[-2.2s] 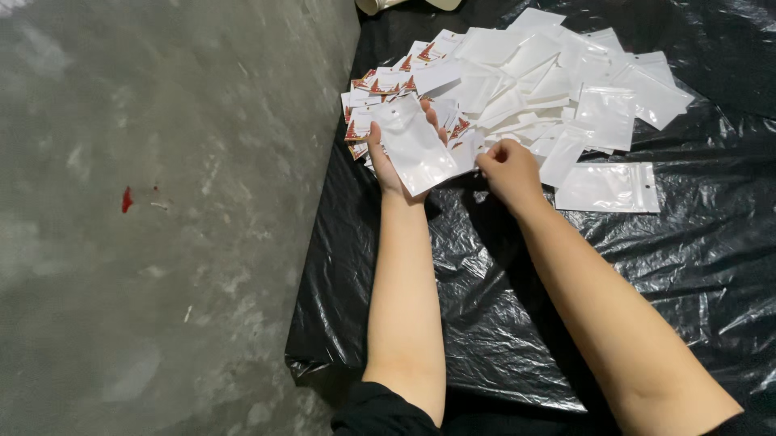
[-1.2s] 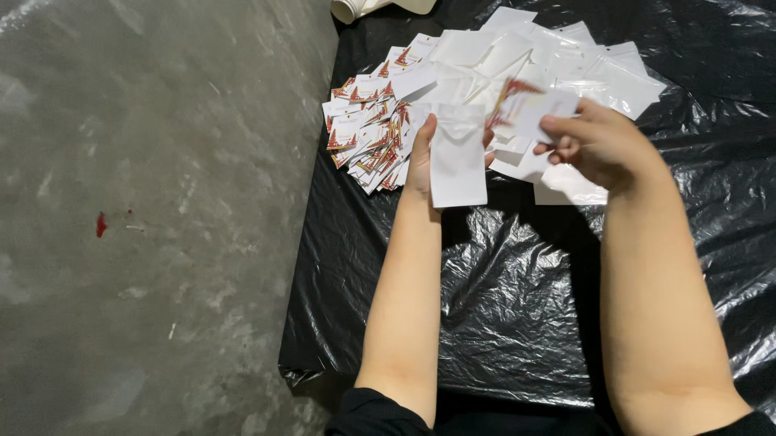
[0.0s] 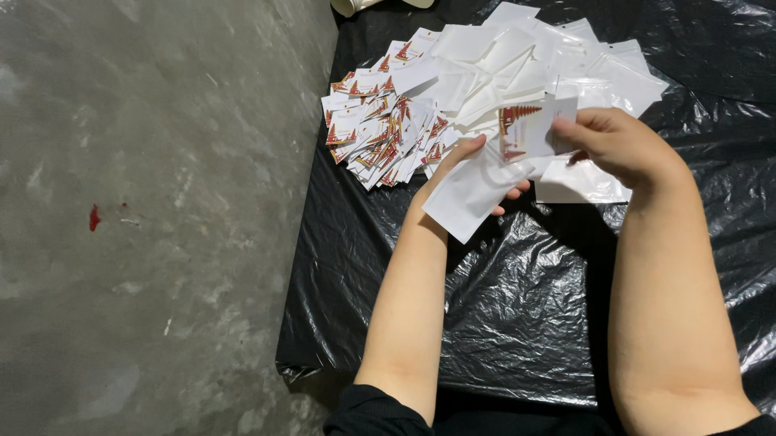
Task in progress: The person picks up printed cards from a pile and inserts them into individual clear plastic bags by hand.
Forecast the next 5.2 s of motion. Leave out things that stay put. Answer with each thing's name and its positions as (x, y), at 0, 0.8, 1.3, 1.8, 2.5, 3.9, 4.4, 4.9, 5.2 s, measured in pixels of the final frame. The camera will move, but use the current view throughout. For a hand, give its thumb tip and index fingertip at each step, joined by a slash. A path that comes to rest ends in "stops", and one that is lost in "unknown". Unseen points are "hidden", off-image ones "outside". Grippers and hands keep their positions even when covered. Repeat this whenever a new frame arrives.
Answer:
clear plastic bag with white back: (473, 190) (473, 193) (478, 195) (480, 196) (481, 198) (485, 194) (499, 183) (498, 180) (494, 176)
white card with red temple print: (537, 130) (551, 153) (556, 160) (554, 164) (545, 169) (531, 158) (526, 129) (517, 131) (511, 136)
left hand: (483, 137)/(524, 159) (491, 141)/(528, 169) (498, 151)/(525, 170) (502, 152)/(531, 184) (509, 153)/(535, 186) (502, 138)/(543, 172) (489, 132)/(546, 149) (483, 130)/(534, 133) (483, 126)/(528, 125)
right hand: (554, 124)/(543, 140) (573, 149)/(554, 145) (581, 154)/(559, 152) (583, 150)/(559, 147) (570, 153)/(547, 153) (547, 154)/(538, 155) (570, 98)/(557, 89) (543, 118)/(529, 97) (534, 127)/(523, 101)

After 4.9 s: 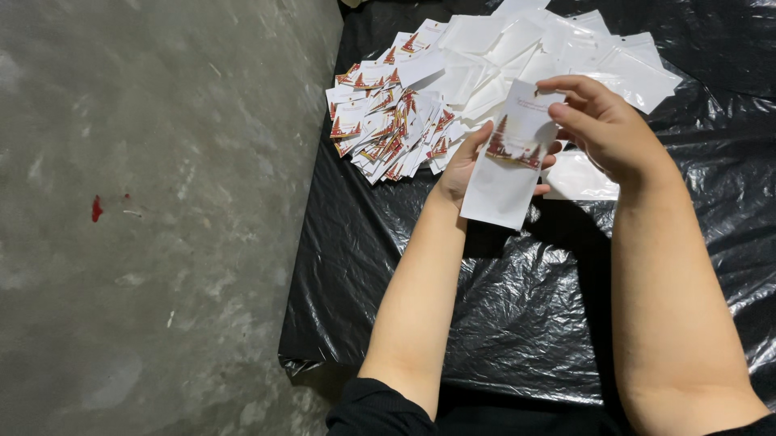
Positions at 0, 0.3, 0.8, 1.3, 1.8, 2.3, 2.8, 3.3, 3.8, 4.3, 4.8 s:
clear plastic bag with white back: (504, 176) (501, 171) (502, 168) (504, 172) (501, 171) (504, 177) (518, 165) (509, 141) stops
white card with red temple print: (525, 125) (519, 130) (513, 143) (512, 153) (500, 177) (500, 188) (516, 174) (510, 151) stops
left hand: (490, 124)/(542, 128) (491, 120)/(536, 119) (487, 120)/(534, 124) (492, 124)/(542, 132) (493, 123)/(535, 128) (501, 126)/(542, 134) (486, 115)/(532, 129) (490, 111)/(498, 120) (508, 111)/(505, 132) (508, 110)/(506, 133) (499, 114)/(508, 135)
right hand: (552, 112)/(538, 90) (543, 121)/(532, 95) (534, 128)/(527, 107) (538, 131)/(538, 119) (527, 142)/(523, 150) (532, 146)/(526, 157) (530, 132)/(528, 133) (520, 106)/(520, 104) (505, 109)/(509, 115) (511, 109)/(516, 119) (531, 104)/(521, 121)

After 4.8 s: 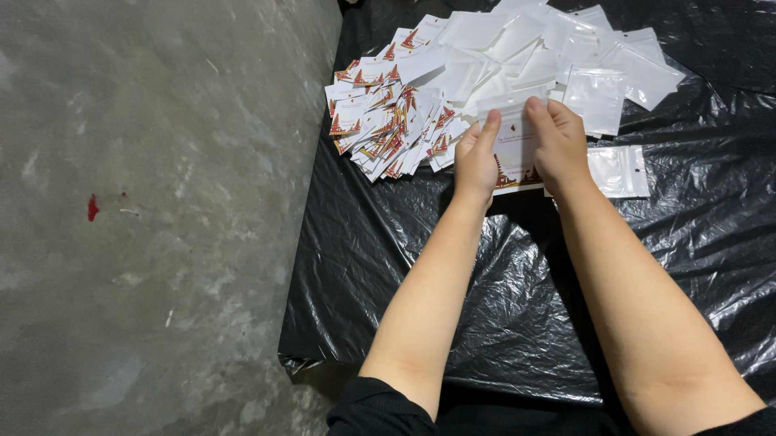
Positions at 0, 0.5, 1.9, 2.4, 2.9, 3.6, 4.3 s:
clear plastic bag with white back: (513, 142) (516, 142) hidden hidden hidden (752, 130) (752, 130)
white card with red temple print: (514, 153) (517, 152) hidden hidden hidden (755, 137) (755, 137)
left hand: (501, 111)/(510, 132) (482, 109)/(507, 114) (445, 117)/(453, 112) (440, 120)/(435, 117) (431, 136)/(407, 123) (448, 132)/(433, 120) (478, 128)/(468, 117)

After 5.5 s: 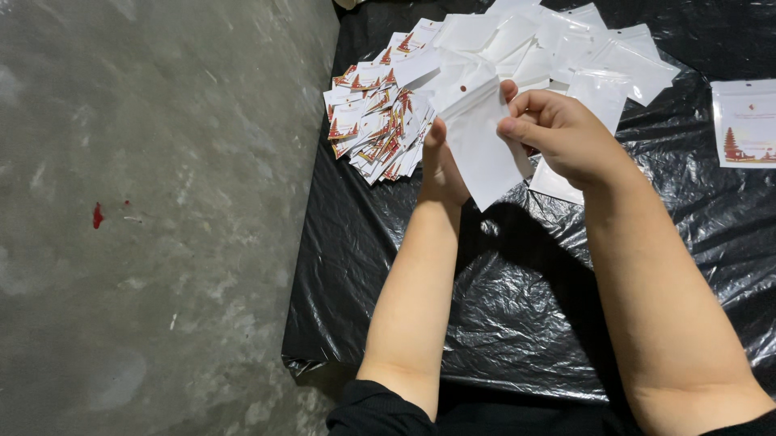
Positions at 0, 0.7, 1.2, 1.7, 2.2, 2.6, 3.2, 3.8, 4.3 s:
clear plastic bag with white back: (481, 140) (474, 140) (471, 138) (460, 135) (373, 130) (378, 129) (383, 130) (389, 131) (399, 130)
left hand: (439, 124)/(508, 86) (433, 121)/(507, 86) (432, 119)/(499, 82) (421, 110)/(480, 84) (330, 116)/(358, 86) (336, 113)/(361, 89) (341, 114)/(362, 88) (346, 115)/(373, 86) (356, 108)/(388, 86)
right hand: (503, 123)/(511, 125) (493, 124)/(501, 127) (490, 127)/(500, 132) (483, 123)/(487, 129) (458, 161)/(456, 145) (448, 181)/(447, 170) (453, 165)/(454, 161) (455, 171)/(455, 173) (457, 160)/(448, 157)

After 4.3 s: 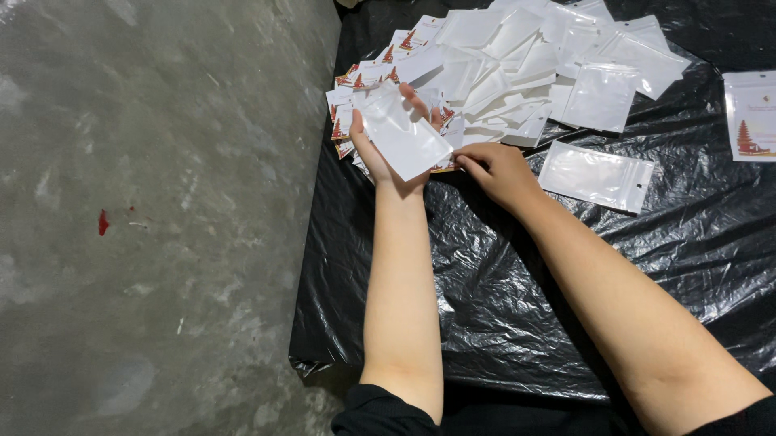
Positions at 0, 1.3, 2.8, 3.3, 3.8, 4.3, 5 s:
clear plastic bag with white back: (401, 131) (424, 131) (465, 154) (472, 161) (473, 181) (488, 178) (481, 183)
white card with red temple print: (450, 148) (481, 148) (540, 100) (541, 100) (544, 107) (546, 118) (542, 133)
left hand: (358, 109)/(390, 86) (385, 103)/(442, 84) (447, 111)/(508, 126) (456, 118)/(517, 139) (467, 133)/(519, 172) (480, 142)/(523, 160) (481, 144)/(521, 159)
right hand: (461, 159)/(452, 156) (496, 125)/(497, 133) (546, 113)/(561, 84) (553, 98)/(560, 79) (552, 110)/(546, 86) (557, 116)/(547, 95) (554, 127)/(535, 116)

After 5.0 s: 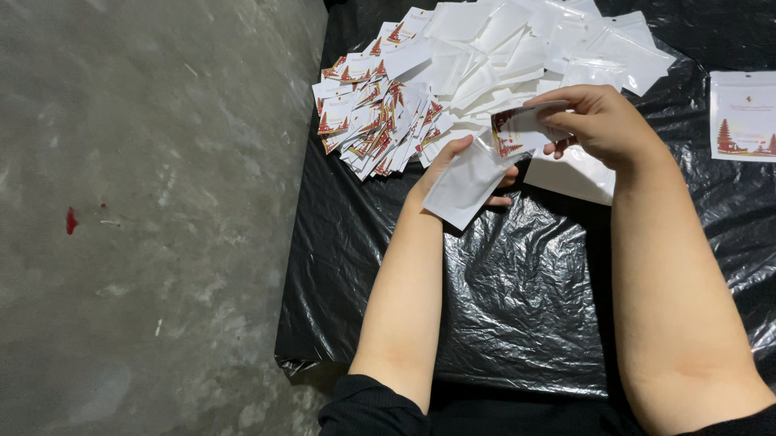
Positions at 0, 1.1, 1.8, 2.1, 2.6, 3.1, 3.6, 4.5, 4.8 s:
white card with red temple print: (531, 128) (530, 153) (520, 152) (520, 154) (513, 154) (492, 125) (485, 126) (475, 144) (474, 150)
left hand: (470, 139)/(511, 154) (480, 141)/(517, 163) (480, 139)/(516, 174) (481, 139)/(520, 171) (482, 139)/(523, 170) (459, 135)/(512, 133) (454, 130)/(498, 120) (455, 126)/(484, 121) (455, 124)/(490, 121)
right hand: (544, 123)/(525, 111) (537, 142)/(521, 144) (550, 137)/(510, 138) (549, 135)/(513, 135) (520, 140)/(504, 133) (523, 94)/(512, 88) (511, 102)/(499, 91) (487, 133)/(489, 108) (482, 139)/(487, 115)

